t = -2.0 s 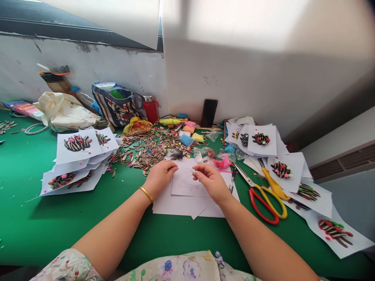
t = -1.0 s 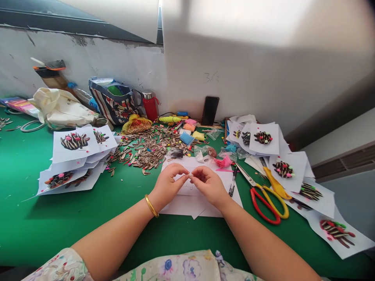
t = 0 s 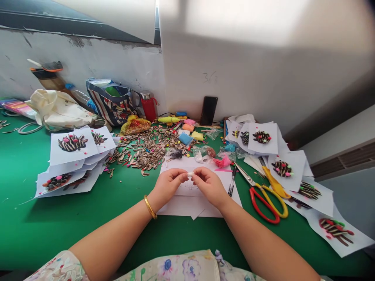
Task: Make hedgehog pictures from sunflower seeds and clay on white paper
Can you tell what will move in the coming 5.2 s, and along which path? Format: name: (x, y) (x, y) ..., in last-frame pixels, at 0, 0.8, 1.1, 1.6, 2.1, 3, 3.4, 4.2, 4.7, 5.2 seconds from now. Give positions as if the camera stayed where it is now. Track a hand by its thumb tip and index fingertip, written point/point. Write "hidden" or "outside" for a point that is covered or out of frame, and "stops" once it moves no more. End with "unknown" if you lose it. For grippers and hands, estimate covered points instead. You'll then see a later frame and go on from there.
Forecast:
small piece of white clay: (190, 175) (190, 174) (189, 175) (188, 176) (189, 177) (191, 177) (190, 176) (190, 177) (191, 181) (186, 184)
left hand: (188, 174)/(189, 177) (191, 177)/(189, 175) (188, 173)/(186, 176) (191, 176)/(188, 180) (192, 179)/(189, 179) (192, 179)/(190, 178) (191, 177)/(189, 180) (181, 178)/(183, 173) (185, 205)/(189, 186) (183, 194)/(185, 184)
right hand: (192, 176)/(192, 178) (190, 178)/(193, 181) (190, 178)/(189, 173) (189, 182)/(188, 167) (189, 181)/(188, 167) (194, 176)/(188, 175) (192, 177)/(187, 178) (191, 177)/(191, 176) (192, 179)/(191, 179) (189, 181)/(187, 182)

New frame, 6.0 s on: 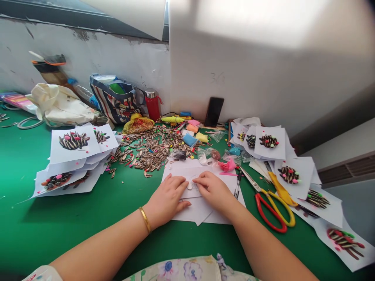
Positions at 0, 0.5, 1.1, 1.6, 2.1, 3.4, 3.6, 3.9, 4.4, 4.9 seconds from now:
right hand: (199, 185)/(191, 182) (198, 188)/(188, 183) (199, 187)/(189, 184) (199, 191)/(190, 187) (202, 194)/(192, 188) (202, 197)/(190, 184) (201, 198)/(190, 186) (200, 199)/(190, 187) (203, 194)/(192, 181) (201, 193)/(190, 182)

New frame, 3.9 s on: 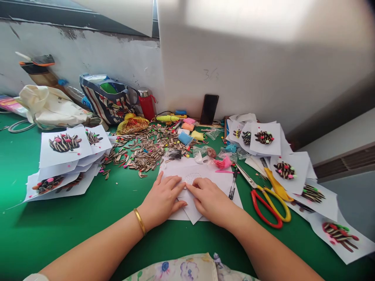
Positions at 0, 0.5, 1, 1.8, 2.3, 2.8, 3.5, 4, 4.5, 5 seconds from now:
left hand: (185, 202)/(186, 186) (185, 205)/(188, 185) (184, 202)/(184, 184) (184, 204)/(185, 183) (184, 203)/(186, 184) (182, 204)/(186, 186) (185, 203)/(186, 183) (185, 202)/(185, 183) (164, 170)/(165, 165) (164, 168)/(167, 168)
right hand: (195, 197)/(185, 186) (198, 193)/(188, 180) (196, 192)/(185, 181) (196, 193)/(185, 182) (197, 193)/(185, 183) (197, 192)/(186, 183) (195, 191)/(185, 181) (195, 190)/(183, 181) (196, 190)/(186, 176) (202, 181)/(194, 170)

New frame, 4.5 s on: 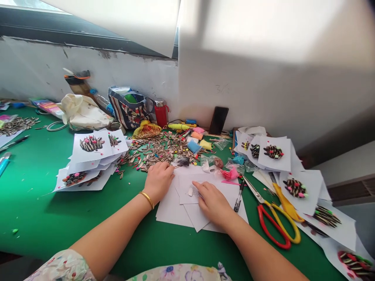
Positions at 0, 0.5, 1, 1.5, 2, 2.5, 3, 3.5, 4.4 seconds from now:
clear plastic bag of white clay: (206, 166) (206, 166) (206, 163) (199, 178) (200, 184) (200, 185) (198, 182) (212, 168) (210, 172)
left hand: (173, 174)/(174, 170) (174, 173)/(176, 173) (184, 181)/(187, 179) (187, 174)/(188, 173) (190, 181)/(193, 181) (192, 183)/(192, 183) (191, 183)/(194, 181) (188, 199)/(192, 196) (192, 207)/(194, 192)
right hand: (202, 197)/(193, 183) (209, 189)/(202, 177) (205, 164)/(209, 167) (203, 180)/(197, 181) (206, 185)/(198, 182) (198, 190)/(197, 185) (201, 185)/(198, 180) (212, 180)/(204, 170) (201, 195)/(192, 189)

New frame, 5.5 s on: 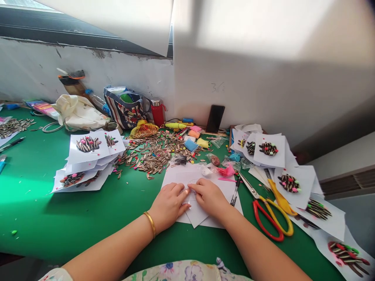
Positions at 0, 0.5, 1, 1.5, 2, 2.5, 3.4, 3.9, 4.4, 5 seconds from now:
left hand: (189, 205)/(190, 192) (189, 205)/(190, 192) (188, 204)/(190, 190) (186, 201)/(188, 191) (186, 201)/(187, 191) (187, 202)/(189, 191) (190, 194)/(185, 190) (187, 192)/(185, 189) (187, 193)/(184, 189) (182, 193)/(186, 190)

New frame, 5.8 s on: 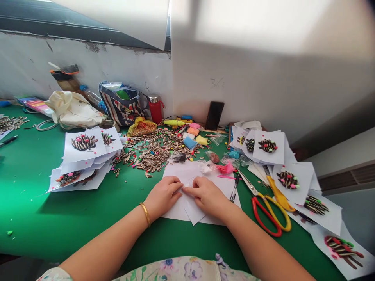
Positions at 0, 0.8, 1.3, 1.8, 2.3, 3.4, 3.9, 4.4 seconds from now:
right hand: (197, 195)/(183, 190) (199, 190)/(188, 183) (199, 189)/(187, 183) (198, 189)/(187, 184) (198, 189)/(192, 187) (194, 195)/(182, 190) (198, 191)/(186, 183) (198, 190)/(187, 182)

